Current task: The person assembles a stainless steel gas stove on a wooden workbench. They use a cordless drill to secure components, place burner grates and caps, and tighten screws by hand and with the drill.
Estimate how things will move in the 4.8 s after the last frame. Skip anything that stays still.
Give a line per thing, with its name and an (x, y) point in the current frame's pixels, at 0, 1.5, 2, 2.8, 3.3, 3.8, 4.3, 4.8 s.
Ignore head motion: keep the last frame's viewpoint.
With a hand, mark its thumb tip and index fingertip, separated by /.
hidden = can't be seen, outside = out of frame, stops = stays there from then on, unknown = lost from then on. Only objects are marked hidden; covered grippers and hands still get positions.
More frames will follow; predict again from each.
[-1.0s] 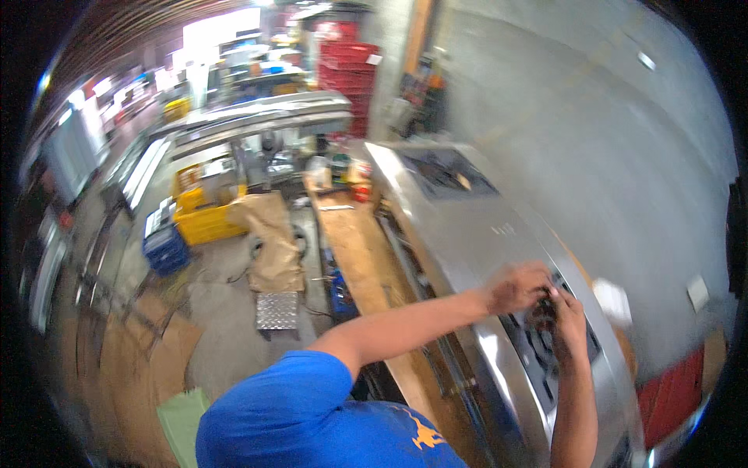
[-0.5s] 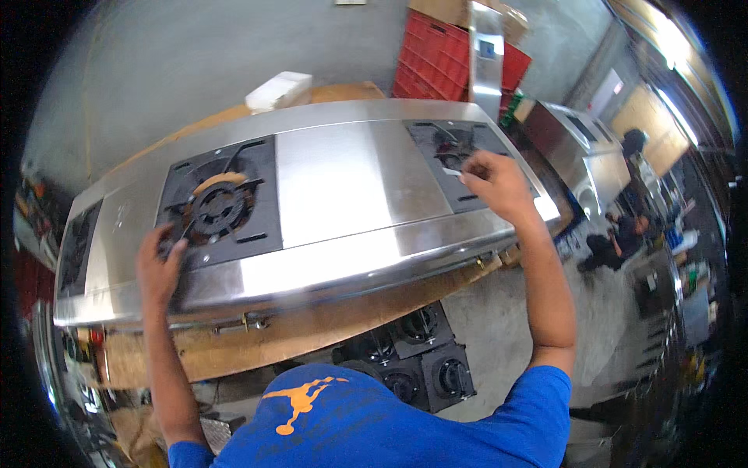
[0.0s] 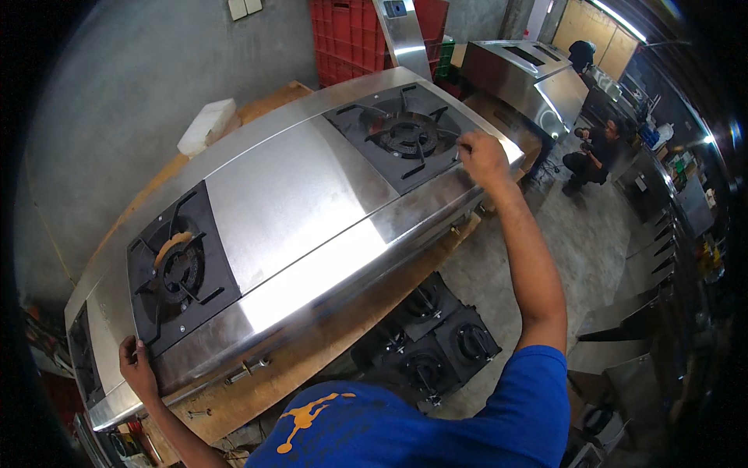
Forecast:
yellow and black cordless drill: hidden hidden hidden hidden hidden hidden (98, 408) (116, 376)
left hand: (137, 341)/(131, 337) (141, 345)/(137, 341) (143, 345)/(138, 342) (141, 417)/(137, 414) (114, 307)/(117, 304) (95, 360)/(97, 359) (144, 455)/(146, 452) (107, 367)/(107, 365)
right hand: (461, 149)/(460, 142) (463, 158)/(460, 155) (464, 161)/(464, 157) (227, 187)/(237, 175) (137, 301)/(134, 294) (145, 264)/(150, 256) (104, 384)/(101, 380) (111, 415)/(107, 411)

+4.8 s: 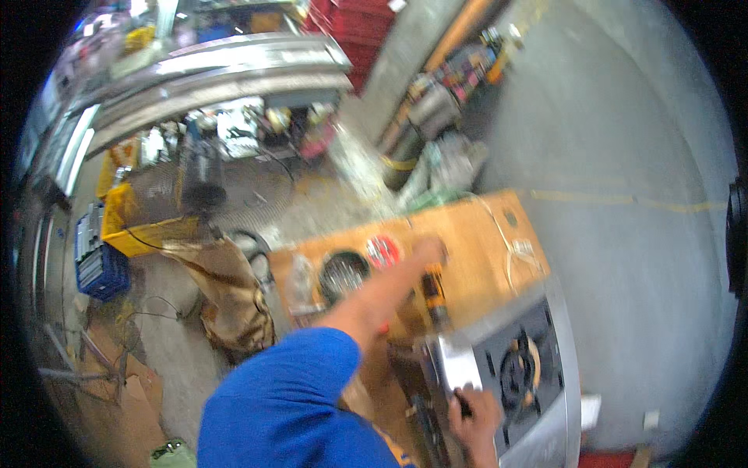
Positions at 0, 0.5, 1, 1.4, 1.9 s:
yellow and black cordless drill: (434, 284) (431, 283) (504, 236) (625, 308) (570, 458)
left hand: (445, 264)/(444, 258) (435, 273)/(436, 266) (505, 246)/(509, 241) (605, 372)/(619, 355) (424, 435)/(426, 414)
right hand: (448, 402)/(454, 391) (451, 401)/(452, 390) (473, 379)/(485, 360) (548, 326)/(627, 321) outside/(569, 435)

